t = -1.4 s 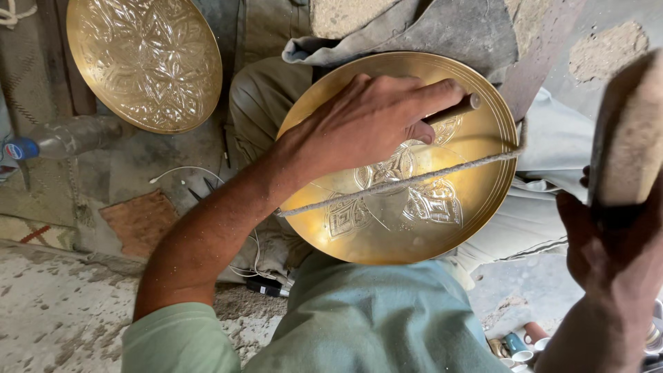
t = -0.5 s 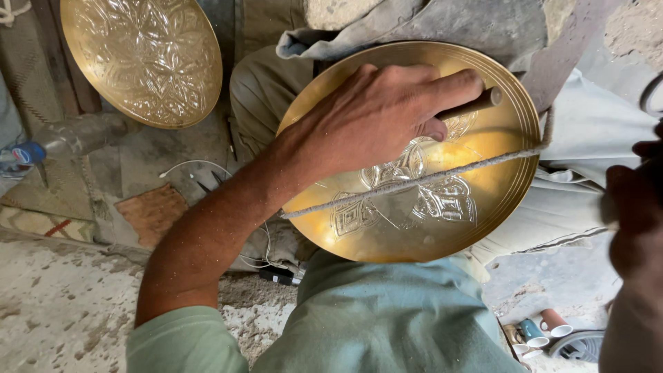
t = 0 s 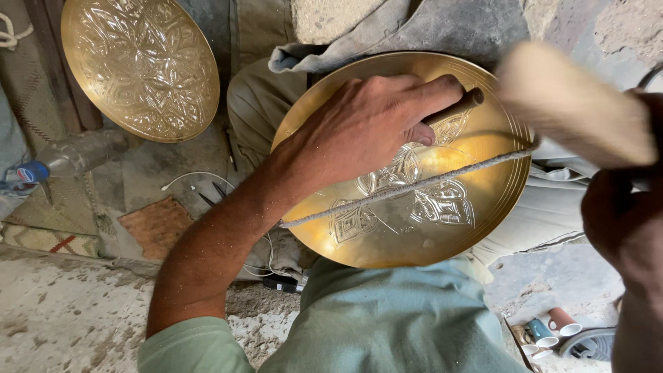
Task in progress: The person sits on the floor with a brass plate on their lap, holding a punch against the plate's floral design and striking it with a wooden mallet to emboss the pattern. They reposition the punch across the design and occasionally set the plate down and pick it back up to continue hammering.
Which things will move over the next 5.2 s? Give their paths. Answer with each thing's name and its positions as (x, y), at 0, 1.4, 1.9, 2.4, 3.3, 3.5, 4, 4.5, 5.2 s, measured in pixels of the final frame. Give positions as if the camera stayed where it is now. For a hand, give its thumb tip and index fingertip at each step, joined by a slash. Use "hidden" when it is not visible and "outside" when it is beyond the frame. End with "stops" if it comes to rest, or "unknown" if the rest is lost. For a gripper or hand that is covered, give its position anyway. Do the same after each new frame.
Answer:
wooden mallet: (580, 109) (662, 107) outside (659, 104) hidden hidden (631, 23) (597, 19) (555, 15)
wooden-handled metal punch: (451, 109) (437, 106) (445, 105) (436, 99) (411, 92) (413, 84) (408, 90) (398, 85) (403, 91)
left hand: (433, 134)/(448, 94) (432, 137)/(434, 96) (433, 134)/(440, 92) (432, 130)/(437, 84) (415, 116)/(408, 81) (414, 113)/(407, 74) (419, 115)/(404, 86) (417, 112)/(399, 79) (416, 112)/(400, 79)
right hand: (594, 162)/(617, 121) (616, 142)/(621, 86) (625, 141)/(613, 115) (613, 139)/(601, 113) (640, 94)/(636, 78) (640, 87)/(632, 72) (639, 79)/(630, 66) (648, 60)/(637, 52) (652, 53)/(640, 48)

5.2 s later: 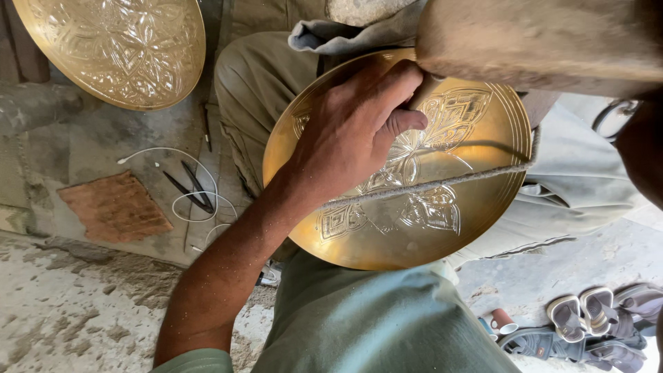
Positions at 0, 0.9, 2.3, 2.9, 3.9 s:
wooden mallet: (549, 44) hidden outside outside hidden
wooden-handled metal punch: (420, 95) (411, 84) (403, 89) (399, 86) (390, 108)
left hand: (429, 119)/(420, 83) (425, 110)/(409, 78) (418, 111)/(400, 82) (417, 110)/(399, 71) (409, 119)/(388, 85)
right hand: (626, 92)/(616, 86) outside outside outside unknown

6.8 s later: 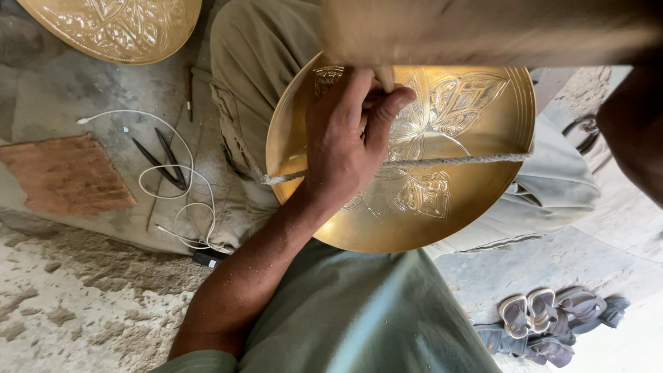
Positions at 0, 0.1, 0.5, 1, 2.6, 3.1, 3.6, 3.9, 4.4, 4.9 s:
wooden mallet: hidden hidden hidden hidden hidden hidden (450, 55) (447, 59) (499, 40) (572, 222)
wooden-handled metal punch: (385, 83) (386, 79) (387, 81) (386, 87) (386, 87) hidden hidden hidden (322, 94) (196, 120)
left hand: (410, 93)/(388, 88) (412, 91)/(390, 79) (412, 92)/(391, 76) (409, 94)/(390, 86) (410, 95)/(390, 97) (403, 104)/(384, 97) (396, 104)/(380, 98) (400, 104)/(383, 105) (354, 106)/(335, 108) (199, 99)/(190, 90)

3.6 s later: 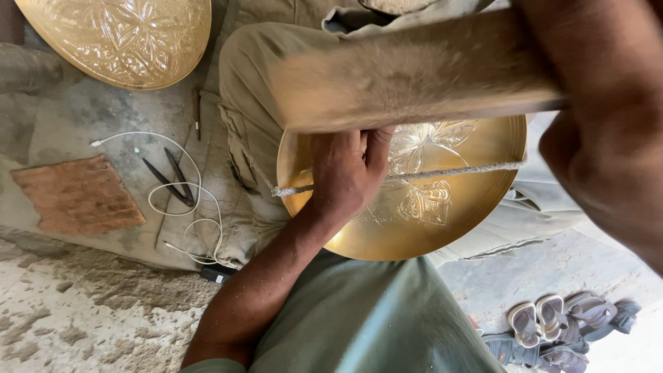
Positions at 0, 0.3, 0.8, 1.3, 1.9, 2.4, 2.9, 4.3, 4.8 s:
wooden mallet: (440, 75) (437, 78) (484, 60) (569, 224) (533, 237) (532, 233) (530, 232) (600, 187) (616, 110)
wooden-handled metal punch: hidden hidden (324, 111) (203, 139) (166, 141) hidden hidden hidden hidden
wooden-handled metal punch: (197, 114) (197, 114) (197, 114) (197, 114) (197, 114) (197, 114) (197, 114) (412, 71) (460, 112)
left hand: (393, 118)/(379, 113) (398, 118)/(382, 119) (354, 121)/(337, 124) (206, 118)/(198, 110) (180, 131)/(157, 123) (232, 171)/(220, 160) (224, 172)/(206, 167) (432, 113)/(416, 83) (449, 133)/(465, 102)
right hand: (589, 60)/outside (577, 69)/outside (582, 143)/(625, 85) (524, 226)/(554, 216) (505, 223)/(527, 220) (503, 222)/(525, 217) (494, 218)/(529, 211) (541, 202)/(572, 185) (588, 147)/(638, 126)

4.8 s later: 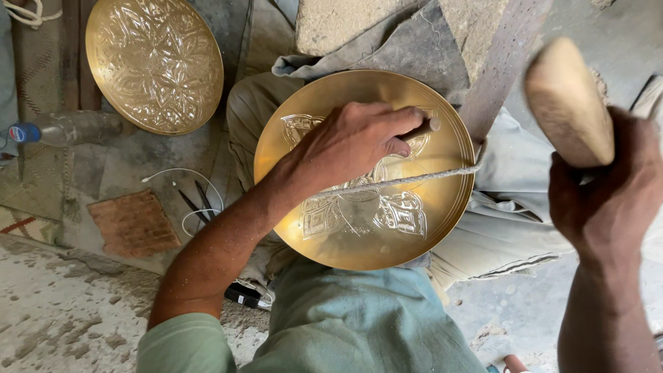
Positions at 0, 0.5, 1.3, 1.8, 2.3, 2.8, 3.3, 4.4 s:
wooden mallet: (575, 114) (528, 129) (598, 127) (595, 145) (588, 147) (582, 153) (504, 160) hidden
wooden-handled metal punch: (417, 130) (417, 129) (418, 130) (421, 132) (422, 132) (422, 131) (422, 129) (387, 109)
left hand: (409, 149)/(417, 121) (408, 148)/(415, 123) (411, 152)/(417, 124) (412, 151)/(421, 122) (412, 150)/(424, 120) (412, 148)/(425, 117) (412, 148)/(424, 119) (397, 131)/(388, 110)
right hand: (559, 152)/(597, 126) (557, 149)/(562, 114) (536, 151)/(561, 122) (541, 171)/(562, 139) (549, 179)/(557, 146) (552, 185)/(576, 154) (535, 198)/(554, 178) unknown

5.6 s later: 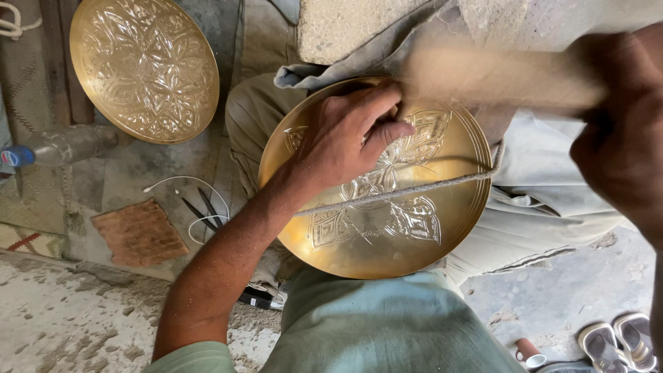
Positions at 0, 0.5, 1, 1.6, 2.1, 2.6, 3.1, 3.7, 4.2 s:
wooden-handled metal punch: (399, 108) (403, 105) (406, 106) (402, 111) (402, 103) (405, 99) (406, 96) stops
left hand: (413, 128)/(398, 107) (414, 127)/(400, 105) (415, 126)/(400, 106) (417, 125)/(408, 98) (414, 126)/(396, 100) (415, 123)/(402, 92) (416, 119)/(399, 94) (415, 116)/(401, 88) (415, 114)/(405, 84)

